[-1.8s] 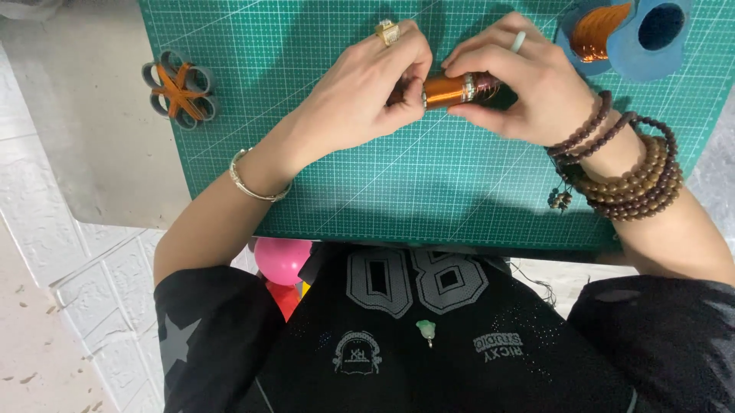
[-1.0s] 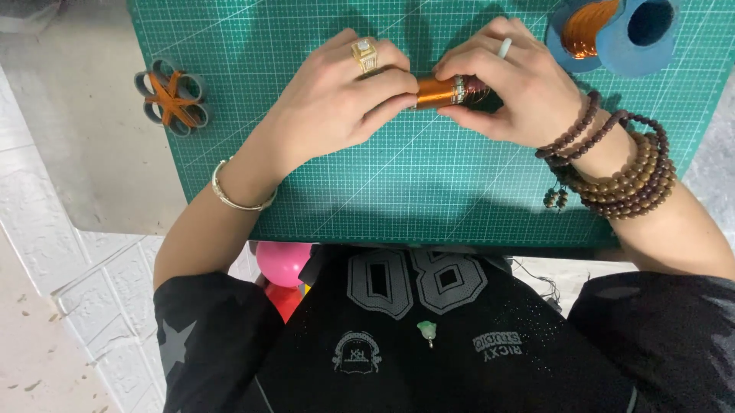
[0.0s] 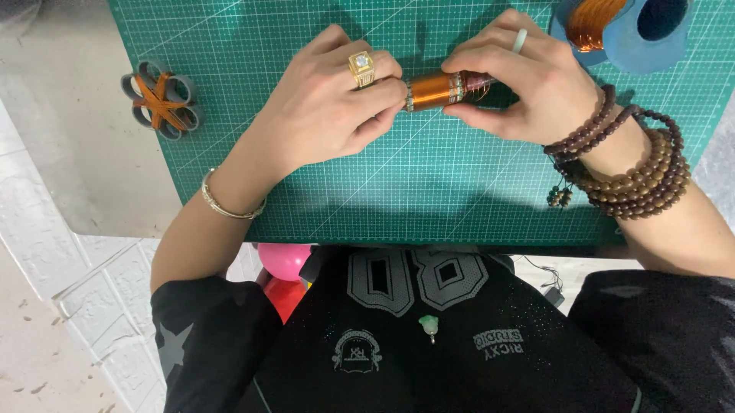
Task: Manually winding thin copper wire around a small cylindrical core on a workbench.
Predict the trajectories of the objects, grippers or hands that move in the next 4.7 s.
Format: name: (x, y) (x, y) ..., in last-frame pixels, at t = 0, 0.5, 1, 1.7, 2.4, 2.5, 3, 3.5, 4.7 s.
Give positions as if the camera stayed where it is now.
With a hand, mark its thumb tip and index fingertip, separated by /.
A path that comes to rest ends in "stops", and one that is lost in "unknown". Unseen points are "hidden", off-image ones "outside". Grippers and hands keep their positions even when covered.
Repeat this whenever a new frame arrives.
left hand: (401, 86)/(389, 100) (398, 87)/(389, 98) (408, 88)/(397, 97) (401, 85)/(388, 96) (417, 92)/(403, 102) (422, 96)/(415, 94) (438, 110)/(445, 89) (436, 113)/(437, 89) (398, 95)/(386, 104)
right hand: (445, 112)/(449, 67) (452, 106)/(447, 70) (448, 105)/(446, 71) (459, 96)/(454, 66) (446, 101)/(451, 70) (447, 105)/(451, 70) (456, 108)/(461, 81) (447, 114)/(453, 81) (442, 116)/(445, 76)

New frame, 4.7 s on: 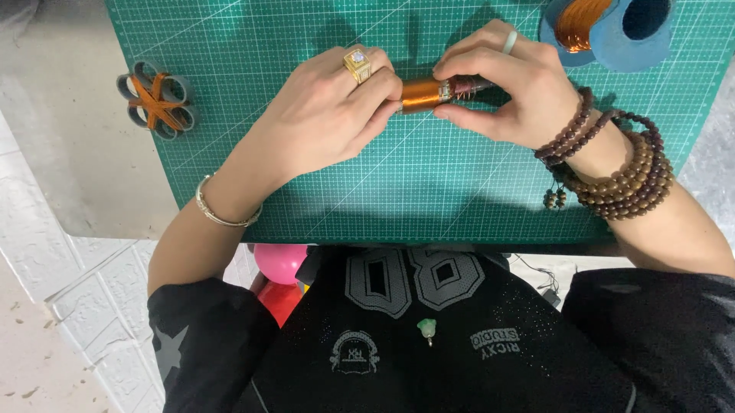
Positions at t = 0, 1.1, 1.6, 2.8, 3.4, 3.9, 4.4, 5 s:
left hand: (395, 92)/(382, 101) (413, 100)/(412, 95) (413, 94)/(424, 91) (414, 104)/(428, 91) (415, 110)/(423, 94) stops
right hand: (438, 114)/(440, 74) (437, 94)/(455, 79) (441, 89)/(450, 81) (444, 88)/(447, 80) (451, 84)/(450, 77) (447, 81)/(452, 84) stops

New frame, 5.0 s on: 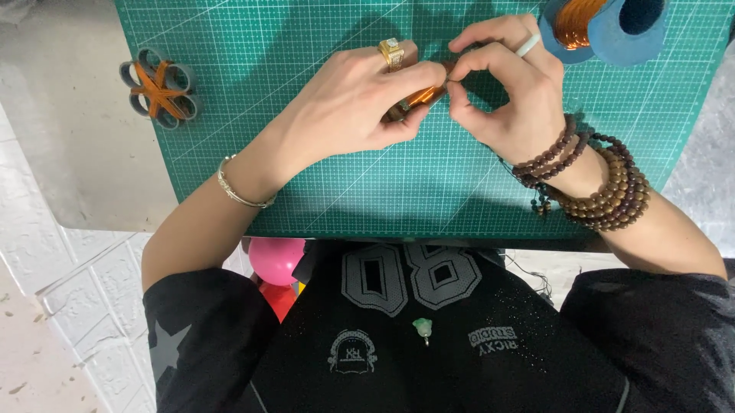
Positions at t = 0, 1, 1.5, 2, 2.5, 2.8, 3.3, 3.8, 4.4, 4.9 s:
left hand: (422, 100)/(429, 89) (390, 114)/(370, 94) (393, 82)/(385, 89) (395, 95)/(393, 99) (402, 99)/(401, 100) (404, 106)/(412, 90) (408, 113)/(433, 72) (417, 125)/(438, 73) (419, 127)/(437, 75) (420, 128)/(435, 79)

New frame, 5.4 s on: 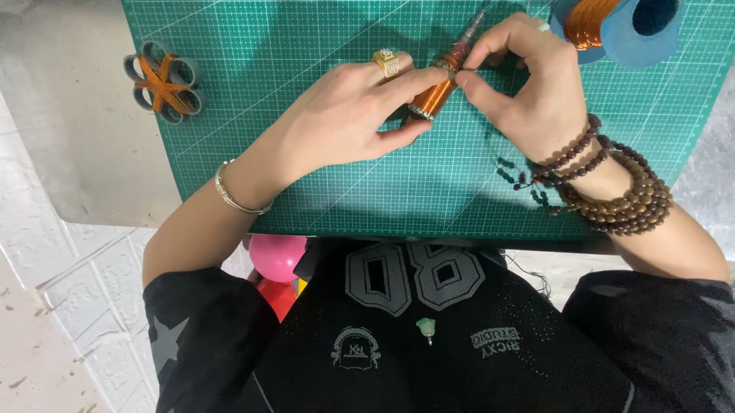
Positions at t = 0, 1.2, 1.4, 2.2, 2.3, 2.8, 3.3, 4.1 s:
left hand: (425, 123)/(443, 76) (422, 114)/(440, 73) (425, 112)/(440, 77) (431, 118)/(447, 84) (431, 117)/(445, 85) (433, 105)/(439, 78) (434, 93)/(428, 82) (439, 102)/(412, 98)
right hand: (462, 67)/(473, 65) (469, 59)/(478, 58) (454, 68)/(460, 70) (457, 75)/(465, 74) (456, 77)/(465, 76) (455, 79)/(460, 77) (454, 88)/(456, 86) (455, 119)/(466, 122)

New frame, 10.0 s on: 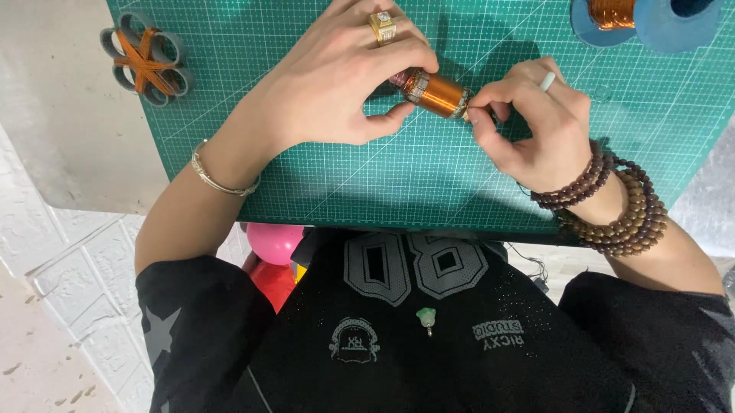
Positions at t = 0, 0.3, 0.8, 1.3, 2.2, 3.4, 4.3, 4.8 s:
right hand: (476, 105)/(477, 107) (475, 106)/(478, 107) (475, 107)/(478, 106) (475, 109)/(479, 106) (474, 109)/(478, 107) (467, 128)/(471, 114) (460, 127)/(469, 117) (458, 128)/(470, 116)

